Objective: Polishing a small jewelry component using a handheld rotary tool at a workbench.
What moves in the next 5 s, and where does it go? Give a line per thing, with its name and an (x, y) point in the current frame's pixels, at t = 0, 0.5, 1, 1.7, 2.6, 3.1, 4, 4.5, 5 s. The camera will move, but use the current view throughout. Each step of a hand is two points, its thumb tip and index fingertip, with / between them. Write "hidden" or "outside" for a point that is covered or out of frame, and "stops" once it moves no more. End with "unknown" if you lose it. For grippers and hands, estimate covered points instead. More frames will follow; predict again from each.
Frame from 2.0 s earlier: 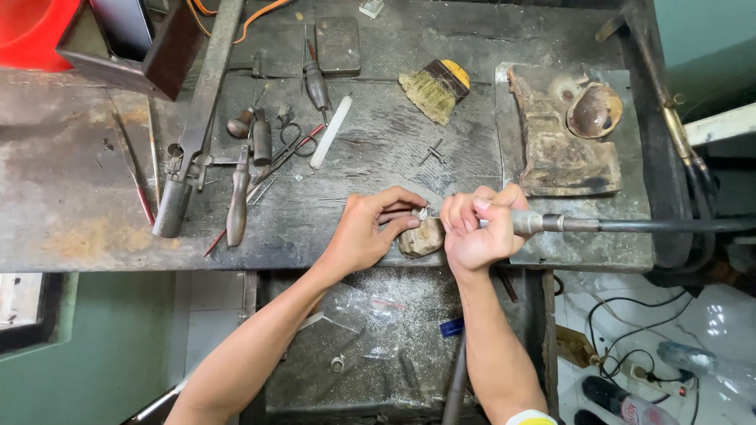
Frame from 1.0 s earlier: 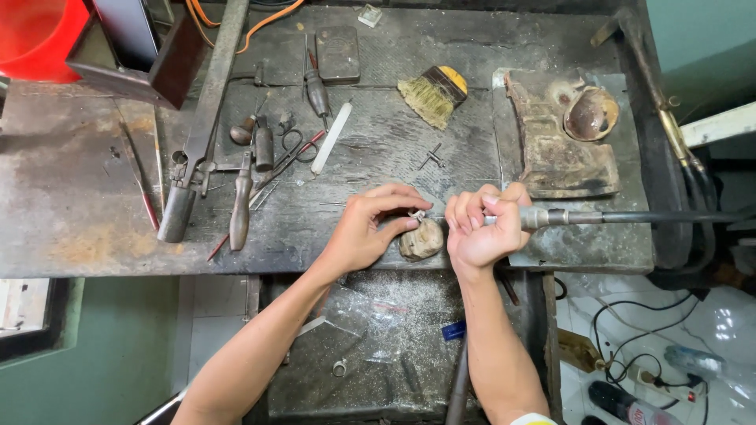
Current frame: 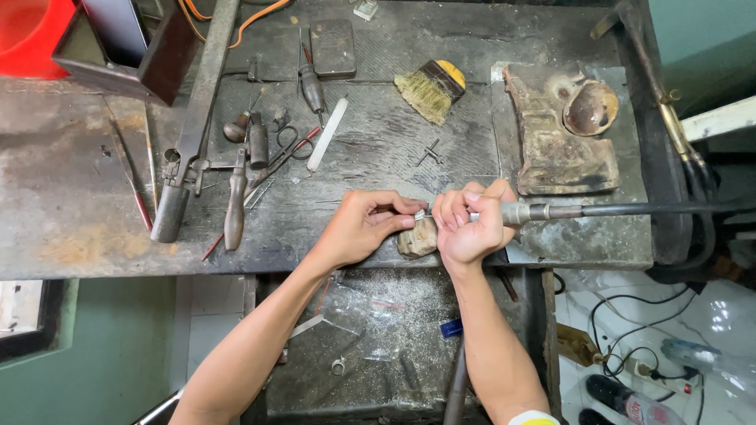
right hand: (467, 193)/(478, 214) (456, 193)/(471, 214) (458, 195)/(470, 213) (458, 194)/(471, 214) (463, 196)/(475, 216) (453, 196)/(467, 213) (465, 198)/(476, 217) (451, 197)/(467, 216) (453, 196)/(468, 214)

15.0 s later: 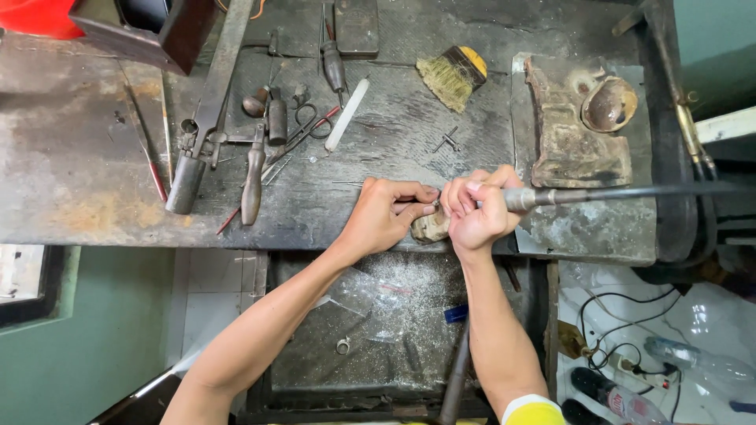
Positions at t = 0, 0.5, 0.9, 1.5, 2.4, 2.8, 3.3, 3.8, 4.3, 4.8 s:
flex-shaft rotary tool handpiece: (517, 199) (529, 210) (523, 208) (519, 207) (557, 216) (601, 213) (611, 216) (607, 215) (600, 211) (592, 209)
left hand: (431, 208)/(434, 201) (434, 206)/(442, 190) (433, 207)/(436, 203) (433, 208)/(436, 204) (435, 205)/(445, 183) (427, 202)/(435, 173) (424, 206)/(432, 175) (427, 209)/(430, 174) (430, 208)/(430, 175) (431, 209)/(434, 189)
right hand: (468, 183)/(483, 202) (483, 188)/(494, 207) (475, 187)/(489, 206) (470, 187)/(485, 206) (513, 195)/(523, 212) (576, 193)/(573, 212) (588, 194)/(582, 213) (586, 191)/(578, 211) (578, 188)/(572, 209) (570, 186)/(567, 207)

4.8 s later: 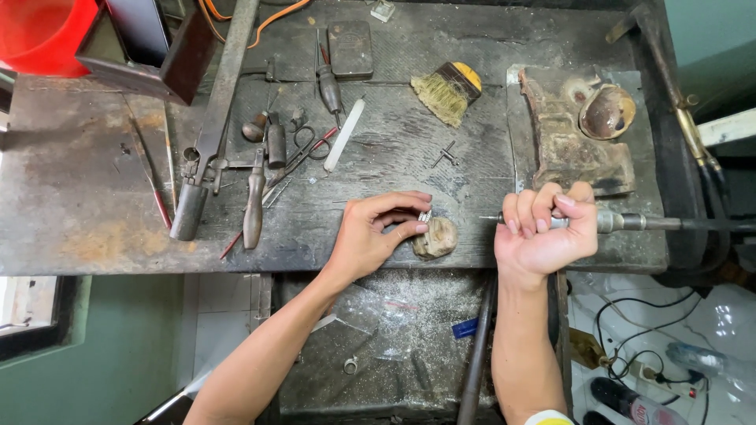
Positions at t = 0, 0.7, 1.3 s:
small silver ring: (425, 216) (411, 218) (382, 253)
flex-shaft rotary tool handpiece: (592, 221) (598, 221) (615, 231)
left hand: (428, 227)/(430, 207) (413, 231)/(417, 197) (389, 300)/(410, 283)
right hand: (568, 199)/(566, 219) (574, 200)/(572, 220) (579, 208)/(585, 232)

